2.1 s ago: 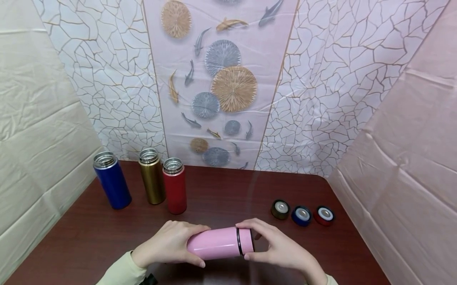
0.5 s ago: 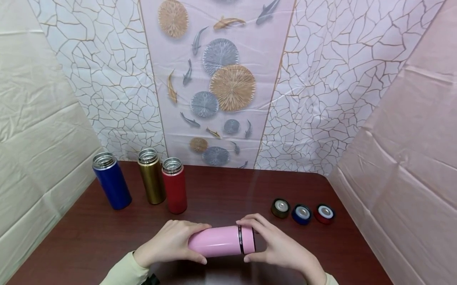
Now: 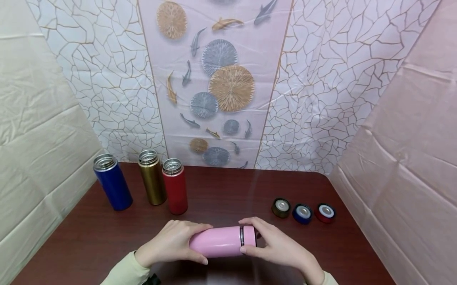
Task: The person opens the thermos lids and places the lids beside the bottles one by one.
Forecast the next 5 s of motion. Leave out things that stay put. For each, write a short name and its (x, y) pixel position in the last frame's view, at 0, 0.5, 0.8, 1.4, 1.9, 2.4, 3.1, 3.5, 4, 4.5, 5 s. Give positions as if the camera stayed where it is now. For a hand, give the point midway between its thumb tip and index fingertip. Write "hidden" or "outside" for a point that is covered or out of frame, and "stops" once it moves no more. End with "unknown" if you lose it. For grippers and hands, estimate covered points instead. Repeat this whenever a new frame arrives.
pink thermos bottle: (216, 242) (217, 240) (217, 240) (216, 241) (217, 241) (216, 241) (216, 241) (215, 241) (215, 237) (218, 232) (219, 233)
pink thermos lid: (248, 238) (250, 238) (250, 239) (249, 239) (251, 240) (250, 238) (251, 239) (251, 239) (257, 231) (267, 210) (285, 180)
right hand: (244, 233) (249, 222) (249, 224) (247, 232) (250, 230) (249, 235) (248, 237) (248, 238) (257, 231) (268, 207) (284, 177)

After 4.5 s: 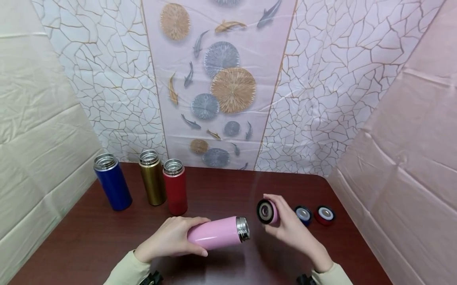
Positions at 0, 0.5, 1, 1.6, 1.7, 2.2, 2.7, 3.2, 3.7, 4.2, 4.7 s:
pink thermos bottle: (218, 234) (219, 234) (218, 234) (218, 234) (218, 235) (219, 234) (218, 233) (217, 231) (207, 223) (195, 211) (176, 197)
pink thermos lid: (267, 211) (285, 182) (287, 180) (285, 183) (285, 184) (284, 187) stops
left hand: (214, 236) (215, 236) (215, 236) (216, 236) (215, 235) (215, 235) (215, 234) (214, 232) (206, 225) (196, 214) (178, 201)
right hand: (269, 209) (284, 179) (289, 178) (288, 181) (288, 182) (287, 185) (288, 188) (288, 185) (290, 180) (289, 186) (285, 193)

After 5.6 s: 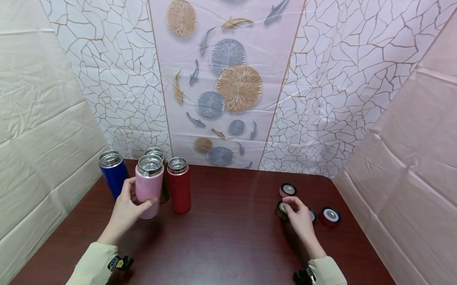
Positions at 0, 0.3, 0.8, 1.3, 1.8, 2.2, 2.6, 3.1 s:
pink thermos bottle: (149, 188) (144, 190) (141, 191) (140, 193) (140, 194) (140, 194) (137, 195) (136, 196)
left hand: (155, 188) (150, 188) (146, 189) (146, 191) (146, 192) (147, 192) (144, 194) (142, 193)

